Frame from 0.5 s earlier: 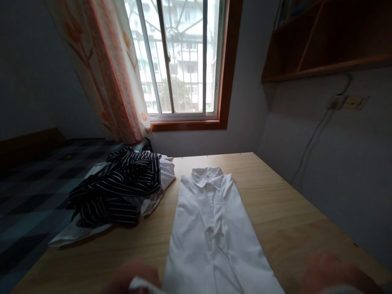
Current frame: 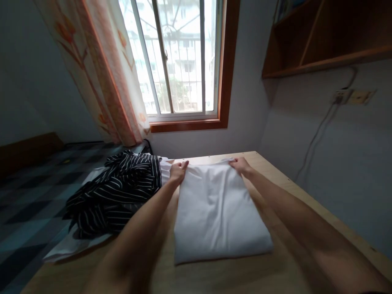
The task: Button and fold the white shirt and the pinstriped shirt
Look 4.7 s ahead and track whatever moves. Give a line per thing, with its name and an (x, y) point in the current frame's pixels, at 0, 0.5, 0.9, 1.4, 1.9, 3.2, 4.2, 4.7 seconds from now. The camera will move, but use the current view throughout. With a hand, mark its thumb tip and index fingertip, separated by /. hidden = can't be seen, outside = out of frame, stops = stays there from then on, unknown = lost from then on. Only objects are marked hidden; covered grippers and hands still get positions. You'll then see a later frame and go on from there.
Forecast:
left hand: (189, 160)/(187, 169) (186, 169)/(186, 164) (205, 183)/(204, 175) (197, 184)/(193, 176) (199, 186)/(195, 175) (186, 172)/(199, 166) (194, 162)/(188, 160) (201, 178)/(195, 171)
right hand: (227, 162)/(229, 164) (230, 167)/(232, 164) (201, 175)/(199, 176) (227, 175)/(229, 170) (190, 175)/(193, 170) (225, 167)/(216, 164) (239, 154)/(236, 155) (211, 177)/(215, 170)

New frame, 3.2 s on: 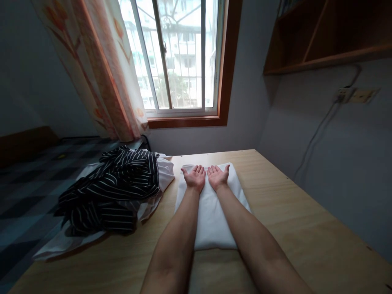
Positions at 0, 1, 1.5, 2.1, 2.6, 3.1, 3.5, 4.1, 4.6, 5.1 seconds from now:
white collared shirt: (210, 204) (213, 207) (210, 206) (214, 210) (209, 205) (213, 203) (245, 179) (270, 154) (266, 164) (253, 174)
left hand: (184, 169)/(198, 163) (192, 159)/(187, 157) (199, 176)/(193, 168) (201, 183)/(191, 172) (201, 245)/(201, 210) (193, 252)/(194, 214) (234, 214)/(224, 189) (256, 188)/(243, 172) (247, 197)/(242, 181) (171, 204)/(172, 184)
right hand: (223, 165)/(215, 162) (239, 152)/(235, 153) (209, 175)/(213, 168) (225, 179)/(230, 169) (224, 242)/(219, 210) (246, 239)/(236, 219) (269, 202)/(261, 193) (283, 179)/(276, 174) (284, 180)/(277, 176) (284, 185)/(280, 179)

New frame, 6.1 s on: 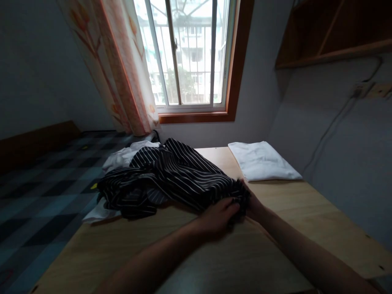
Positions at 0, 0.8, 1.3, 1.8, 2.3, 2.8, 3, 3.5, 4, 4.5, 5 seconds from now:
black pinstriped shirt: (175, 178) (188, 192) (200, 210) (219, 171) (203, 170) (202, 182) (199, 175) (201, 180) (210, 186) (213, 211) (230, 197)
left hand: (241, 206)/(242, 211) (211, 228)/(220, 214) (203, 258)/(201, 245) (203, 160)/(204, 167) (184, 142)/(184, 145) (200, 146)/(204, 144) (187, 154)/(189, 148) (191, 162)/(191, 158) (201, 203)/(199, 209) (198, 214)/(205, 211) unknown
right hand: (236, 182)/(225, 183) (268, 166)/(265, 160) (265, 195)/(259, 186) (308, 124)/(303, 121) (278, 155)/(280, 155) (220, 180)/(225, 162) (226, 165)/(224, 162) (246, 163)/(247, 157) (261, 205)/(261, 210) (240, 210)/(239, 216) (270, 128)/(266, 129)

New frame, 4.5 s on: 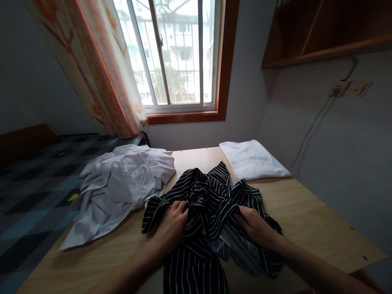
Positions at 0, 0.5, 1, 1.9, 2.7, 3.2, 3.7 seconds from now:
black pinstriped shirt: (205, 216) (222, 201) (220, 207) (221, 203) (217, 209) (222, 206) (210, 207)
right hand: (232, 214)/(232, 221) (259, 128)/(255, 129) (244, 174)/(241, 166) (227, 214)/(215, 203) (229, 194)/(227, 193) (223, 227)/(214, 208) (223, 189)/(226, 175)

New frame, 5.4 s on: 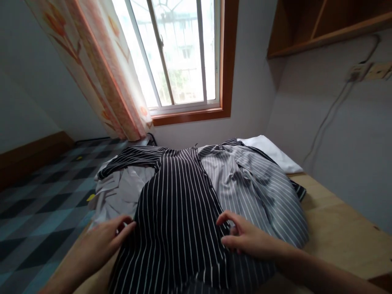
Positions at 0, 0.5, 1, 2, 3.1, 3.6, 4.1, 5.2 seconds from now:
black pinstriped shirt: (205, 208) (205, 206) (202, 200) (200, 204) (209, 196) (206, 193) (202, 200) (192, 205)
left hand: (134, 222)/(131, 226) (195, 284)/(211, 240) (235, 235)/(241, 218) (235, 160)/(232, 164) (271, 152)/(259, 145) (236, 136)/(238, 132) (205, 161)/(205, 154) (198, 279)/(192, 268)
right hand: (222, 245)/(216, 229) (273, 182)/(273, 174) (278, 180)/(279, 181) (349, 167)/(351, 164) (320, 265)/(292, 223) unknown

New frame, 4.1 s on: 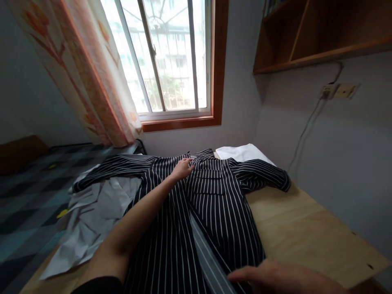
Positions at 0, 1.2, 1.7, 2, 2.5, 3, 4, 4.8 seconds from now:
black pinstriped shirt: (193, 214) (182, 221) (184, 226) (184, 224) (201, 216) (203, 215) (203, 209) (198, 204)
left hand: (197, 171)/(196, 164) outside unknown

